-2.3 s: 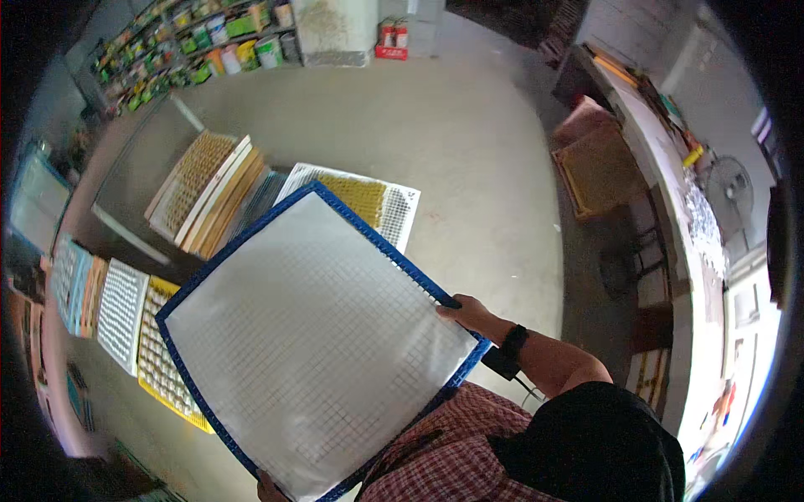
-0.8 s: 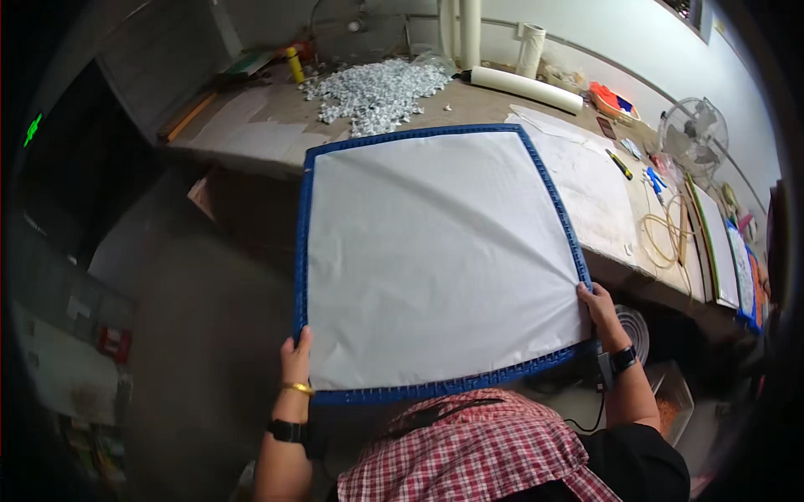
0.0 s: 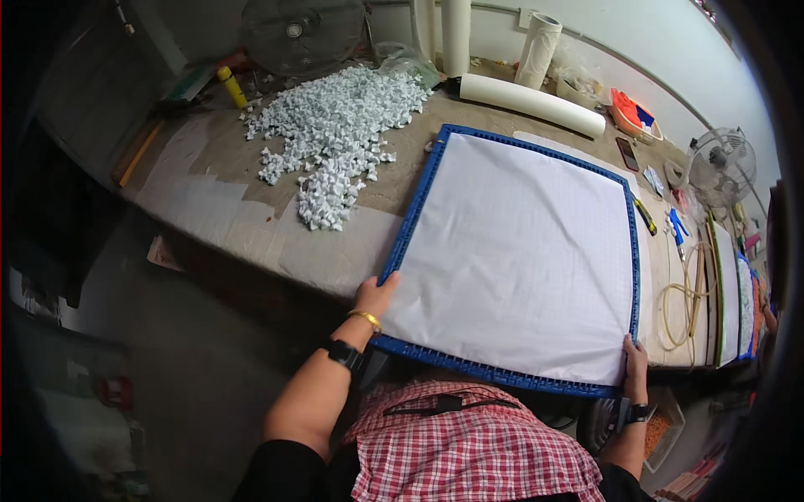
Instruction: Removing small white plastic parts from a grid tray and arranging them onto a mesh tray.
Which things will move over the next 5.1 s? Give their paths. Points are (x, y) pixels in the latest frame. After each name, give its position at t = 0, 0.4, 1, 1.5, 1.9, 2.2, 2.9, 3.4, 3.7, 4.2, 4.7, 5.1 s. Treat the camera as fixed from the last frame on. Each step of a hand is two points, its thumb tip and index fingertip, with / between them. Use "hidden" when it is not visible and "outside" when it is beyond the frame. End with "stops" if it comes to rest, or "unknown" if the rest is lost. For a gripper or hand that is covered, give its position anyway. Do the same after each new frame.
blue mesh tray with white liner: (528, 251) (521, 246) (532, 250) (552, 240) stops
left hand: (397, 274)/(388, 287) (396, 284)/(389, 292) (435, 293)/(427, 301) (401, 84)/(395, 83) (540, 143)/(541, 126) (540, 138)/(541, 126) (404, 144)/(406, 128) (261, 300)/(267, 282) (268, 297)/(275, 275) (236, 280)/(238, 248) (259, 267)/(248, 220) (242, 164)/(229, 136)
right hand: (628, 336)/(623, 343) (616, 329)/(610, 335) (624, 328)/(613, 333) (707, 227)/(703, 227) (563, 138)/(564, 126) (547, 135)/(547, 125) (577, 186)/(583, 179) (391, 310)/(392, 301) (408, 306)/(410, 299) (442, 287)/(454, 278) (280, 255)/(296, 222) (254, 161)/(264, 148)

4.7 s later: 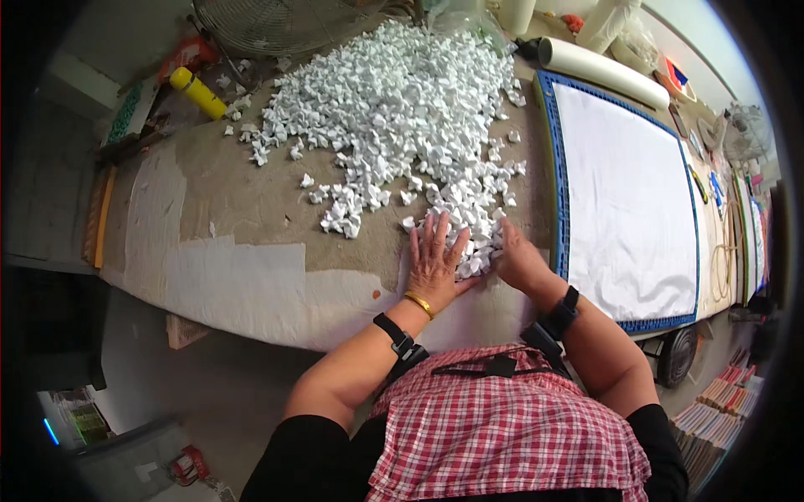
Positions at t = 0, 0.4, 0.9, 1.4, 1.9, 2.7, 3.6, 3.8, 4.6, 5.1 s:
handful of white plastic parts: hidden hidden hidden (425, 113) (426, 112) (498, 119) (644, 189) stops
handful of white plastic parts: hidden hidden hidden hidden hidden hidden hidden (551, 170) (429, 137) (430, 134)
left hand: (473, 278)/(467, 227) (403, 150)/(378, 112) (363, 60)/(342, 62) (389, 53)/(378, 63) (394, 47)/(406, 48) (522, 66)/(526, 70) (682, 175)/(672, 156) (539, 198)/(519, 176) (423, 122)/(403, 109) (413, 95)/(407, 90)
right hand: (497, 258)/(508, 216) (428, 145)/(430, 125) (454, 48)/(473, 46) (428, 45)/(437, 42) (410, 49)/(418, 47) (548, 73)/(540, 73) (695, 171)/(699, 165) (596, 173)/(597, 155) (434, 116)/(444, 98) (431, 92)/(428, 90)

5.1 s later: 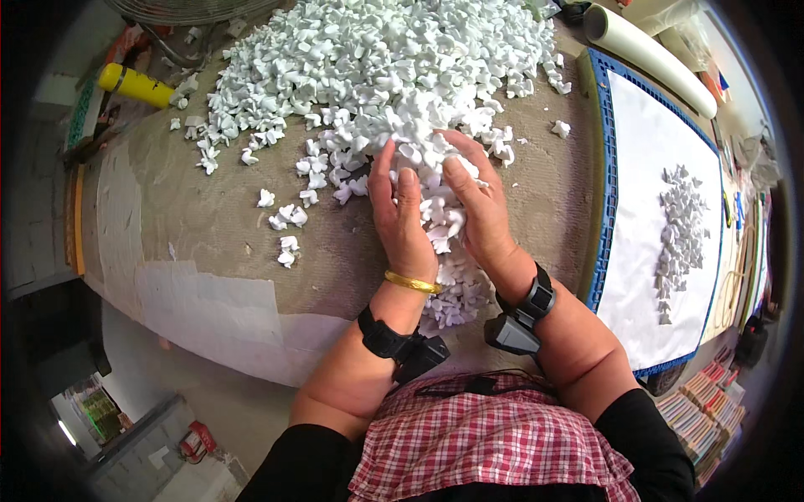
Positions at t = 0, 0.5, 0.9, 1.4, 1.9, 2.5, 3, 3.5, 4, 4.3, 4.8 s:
handful of white plastic parts: (435, 188) (512, 218) (639, 258) (705, 268) (675, 261) (675, 249) stops
handful of white plastic parts: hidden hidden hidden hidden hidden (629, 377) (499, 310) (452, 227) (529, 328) (592, 365) (738, 345)
left hand: (409, 170)/(396, 142) (585, 267)/(564, 224) (719, 348)/(719, 324) (755, 308)/(756, 299) (746, 298)/(743, 282) (629, 388)/(642, 388) (494, 310)/(452, 303) (455, 219)/(410, 202) (475, 270)/(538, 237) (545, 337)/(612, 305) (744, 319)/(748, 317)
right hand: (448, 163)/(439, 143) (613, 273)/(595, 216) (724, 350)/(720, 314) (759, 312)/(755, 297) (741, 297)/(747, 283) (705, 353)/(720, 325) (525, 320)/(530, 272) (467, 209)/(473, 169) (519, 338)/(547, 268) (696, 368)/(706, 335) unknown

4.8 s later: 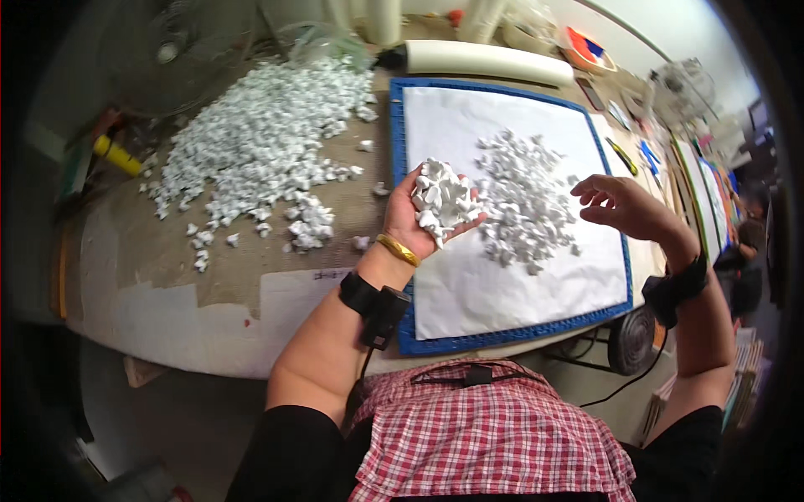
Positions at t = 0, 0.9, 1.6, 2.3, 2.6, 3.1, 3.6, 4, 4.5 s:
handful of white plastic parts: (443, 201) (439, 114) (439, 112) (428, 104) (422, 104) (419, 105) (418, 106) (422, 110) (500, 115)
small white plastic part: hidden (498, 136) (494, 132) (459, 105) (441, 92) (440, 91) (433, 94) stops
left hand: (423, 168)/(450, 166) (421, 105)/(441, 103) (421, 104)/(440, 101) (413, 100)/(432, 95) (409, 100)/(428, 96) (406, 101)/(425, 97) (406, 102)/(423, 98) (409, 105)/(428, 100) (484, 102)/(494, 100)
right hand: (583, 215)/(578, 196) (477, 112)/(475, 108) (475, 109)/(471, 100) (438, 83)/(437, 76) (422, 76)/(420, 68) (422, 75)/(419, 70) (419, 78)/(416, 72) (432, 105)/(420, 97) (507, 101)/(505, 99)

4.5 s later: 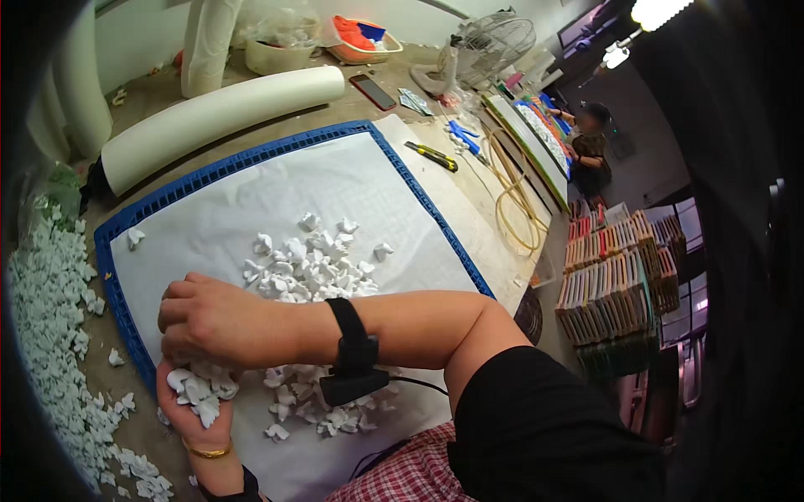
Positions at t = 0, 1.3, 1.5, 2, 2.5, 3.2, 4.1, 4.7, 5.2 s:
handful of white plastic parts: (203, 383) (136, 416) (138, 415) (135, 417) (133, 416) (125, 421) (143, 410) (138, 408) (133, 404)
small white plastic part: hidden (206, 296) (199, 277) (189, 294) (149, 242) (140, 238) stops
small white plastic part: hidden hidden hidden hidden hidden hidden (196, 280) (194, 271) (160, 222)
left hand: (162, 361)/(175, 336) (109, 399)/(113, 388) (111, 398)/(115, 385) (106, 400)/(114, 384) (107, 398)/(111, 379) (100, 402)/(107, 382) (115, 393)/(123, 373) (111, 391)/(120, 370) (106, 389)/(115, 366)
right hand: (190, 363)/(185, 356) (164, 337)/(158, 324) (153, 316)/(150, 310) (144, 345)/(139, 328) (105, 298)/(100, 284) (98, 286)/(90, 272) (153, 312)/(154, 311) (155, 311)/(146, 300) (121, 259)/(117, 246)

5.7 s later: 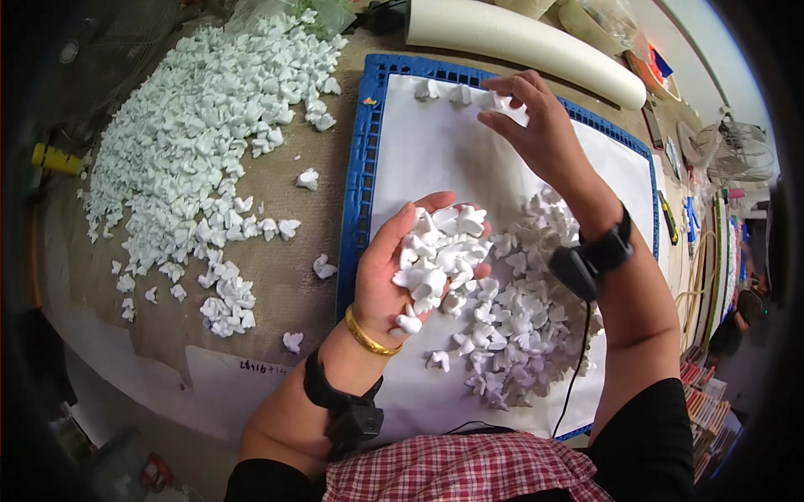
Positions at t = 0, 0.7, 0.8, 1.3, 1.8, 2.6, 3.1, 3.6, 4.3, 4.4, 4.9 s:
handful of white plastic parts: (441, 257) (452, 281) (454, 282) (448, 279) (466, 263) (471, 252) (475, 250) (485, 252) (479, 251) (484, 252) (484, 243)
small white plastic part: hidden (451, 237) (455, 239) (453, 223) (476, 208) (527, 107) stops
small white plastic part: hidden hidden hidden hidden hidden hidden (559, 179) (562, 178) (548, 157) (565, 132) (560, 116)
left hand: (402, 207)/(449, 196) (420, 207)/(474, 208) (428, 212)/(481, 216) (432, 222)/(466, 227) (446, 213)/(483, 215) (455, 215)/(479, 208) (460, 214)/(487, 207) (469, 219)/(495, 210) (465, 218)/(489, 207) (469, 219)/(494, 208) (469, 213)/(493, 202)
right hand: (484, 115)/(487, 89) (461, 251)/(441, 224) (463, 257)/(445, 230) (464, 245)/(450, 209) (488, 227)/(476, 191) (531, 116)/(532, 99) (564, 189)/(564, 173) (561, 181)/(559, 175) (548, 171)/(545, 153) (566, 139)/(569, 124) (560, 118)/(560, 107)

